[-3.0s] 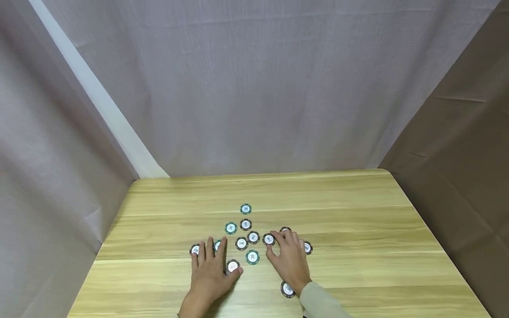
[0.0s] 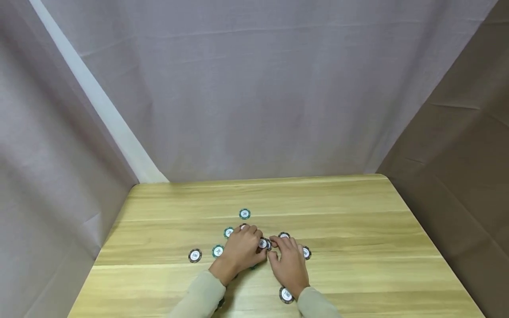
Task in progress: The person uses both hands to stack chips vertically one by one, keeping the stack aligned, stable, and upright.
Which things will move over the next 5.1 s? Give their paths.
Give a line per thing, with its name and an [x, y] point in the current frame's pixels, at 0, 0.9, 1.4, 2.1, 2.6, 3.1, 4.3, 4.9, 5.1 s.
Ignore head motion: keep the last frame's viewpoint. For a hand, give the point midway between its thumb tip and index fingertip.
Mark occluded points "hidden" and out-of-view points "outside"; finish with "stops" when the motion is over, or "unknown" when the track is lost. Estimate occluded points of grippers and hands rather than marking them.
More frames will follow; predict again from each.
left hand: [270, 243] [273, 243] [273, 245] [265, 242] [251, 244] [249, 248] [248, 248] [253, 247] [253, 246]

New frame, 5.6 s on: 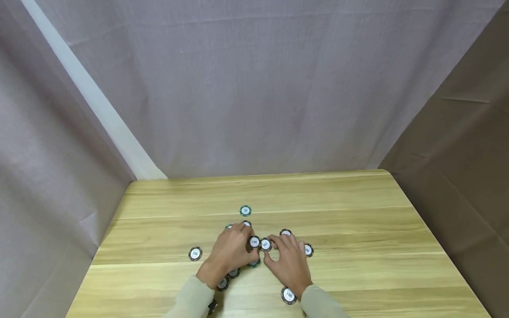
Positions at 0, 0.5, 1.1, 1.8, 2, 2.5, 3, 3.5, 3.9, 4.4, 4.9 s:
black poker chip: [254, 241] [261, 240] [266, 244] stops
left hand: [262, 242] [268, 241] [273, 243] [267, 238] [263, 237] [258, 241] [257, 252] [261, 257] [261, 258] [261, 259] [262, 253]

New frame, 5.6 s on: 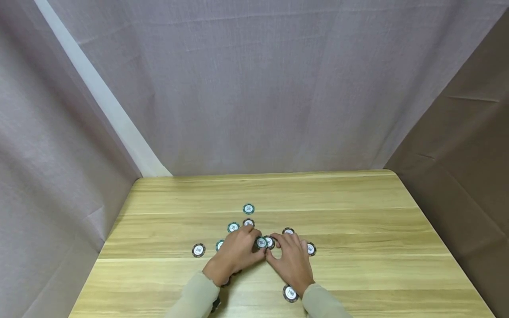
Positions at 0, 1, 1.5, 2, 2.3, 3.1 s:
left hand: [270, 241] [274, 243] [274, 243] [275, 245] [274, 246] [253, 229]

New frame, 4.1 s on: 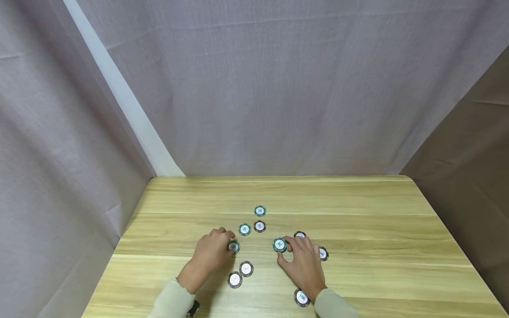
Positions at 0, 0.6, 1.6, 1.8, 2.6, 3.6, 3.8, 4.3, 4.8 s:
green poker chip: [233, 246] [234, 247] [236, 249] [237, 247] [256, 245] [273, 245] [275, 244] [279, 244] [282, 244]
left hand: [241, 244] [241, 248] [242, 251] [244, 249] [264, 245] [281, 245] [283, 245] stops

